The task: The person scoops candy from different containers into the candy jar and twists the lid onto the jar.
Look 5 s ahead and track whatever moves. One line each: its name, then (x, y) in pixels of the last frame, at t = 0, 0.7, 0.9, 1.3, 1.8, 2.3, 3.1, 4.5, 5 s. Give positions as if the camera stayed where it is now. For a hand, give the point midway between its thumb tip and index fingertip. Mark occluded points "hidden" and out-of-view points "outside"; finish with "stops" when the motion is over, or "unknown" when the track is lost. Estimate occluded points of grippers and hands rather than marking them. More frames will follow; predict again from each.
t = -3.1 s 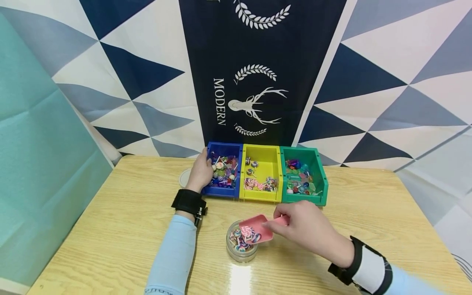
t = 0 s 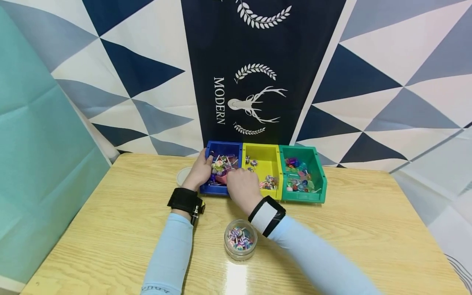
pink plastic scoop: (223, 178) (225, 169) (224, 167) (229, 165) (234, 161) (244, 173) (255, 232) (253, 238) (260, 206)
right hand: (240, 179) (235, 170) (237, 170) (243, 170) (252, 169) (266, 183) (277, 236) (272, 239) (278, 207)

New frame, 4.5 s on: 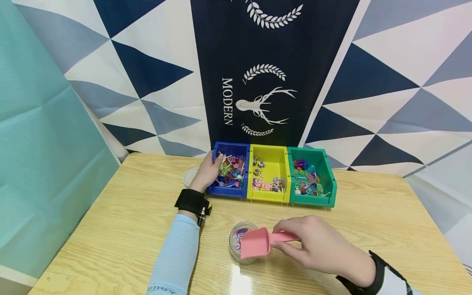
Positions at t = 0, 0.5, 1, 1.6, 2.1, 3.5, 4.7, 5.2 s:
pink plastic scoop: (260, 242) (267, 209) (243, 177) (228, 178) (228, 165) (230, 166) (236, 164) (242, 157)
right hand: (279, 243) (286, 211) (259, 178) (243, 174) (241, 166) (244, 168) (254, 170) (260, 163)

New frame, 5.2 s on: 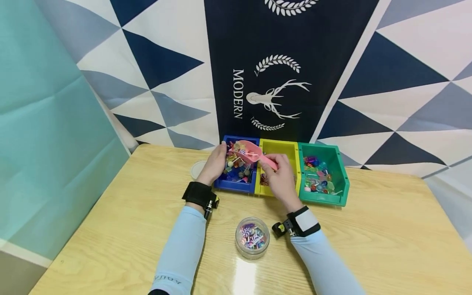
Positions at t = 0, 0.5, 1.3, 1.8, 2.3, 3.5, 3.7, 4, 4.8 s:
pink plastic scoop: (251, 152) (261, 148) (266, 214) (264, 221) (263, 222) (255, 176) (249, 170) (242, 169) (235, 161)
right hand: (270, 159) (285, 154) (283, 201) (283, 208) (281, 212) (271, 171) (266, 167) (257, 164) (247, 164)

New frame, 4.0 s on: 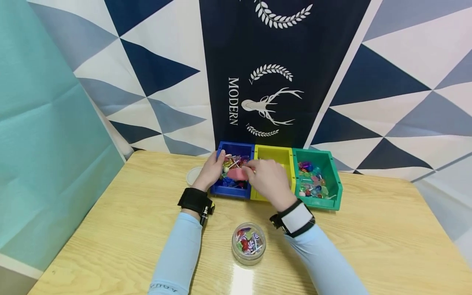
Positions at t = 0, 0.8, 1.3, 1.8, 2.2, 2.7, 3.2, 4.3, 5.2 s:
pink plastic scoop: (237, 174) (231, 166) (232, 162) (235, 159) (239, 157) (254, 167) (268, 222) (272, 241) (253, 227)
right hand: (252, 168) (243, 169) (245, 165) (249, 167) (254, 165) (275, 178) (296, 232) (298, 237) (279, 224)

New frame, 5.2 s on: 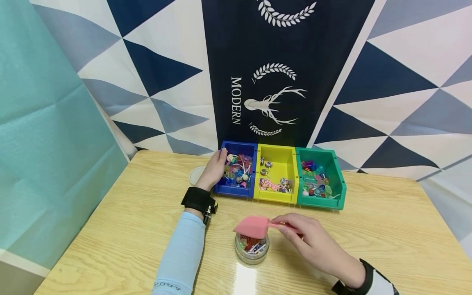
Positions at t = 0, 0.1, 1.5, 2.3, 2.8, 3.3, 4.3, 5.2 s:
pink plastic scoop: (256, 227) (256, 229) (264, 194) (236, 179) (236, 178) (231, 168) (235, 164) (236, 173)
right hand: (283, 224) (284, 226) (286, 193) (247, 175) (246, 174) (241, 172) (249, 165) (257, 167)

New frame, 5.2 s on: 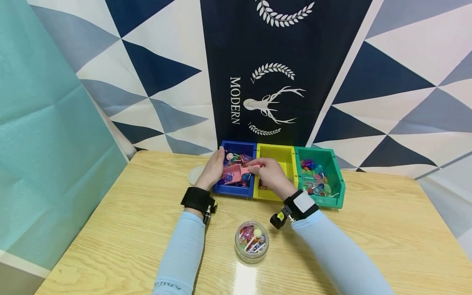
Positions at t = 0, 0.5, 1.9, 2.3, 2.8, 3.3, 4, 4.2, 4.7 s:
pink plastic scoop: (235, 173) (236, 172) (235, 169) (237, 168) (242, 166) (254, 167) (267, 219) (268, 224) (268, 223)
right hand: (256, 166) (259, 165) (259, 164) (264, 163) (272, 164) (287, 165) (294, 197) (293, 201) (293, 206)

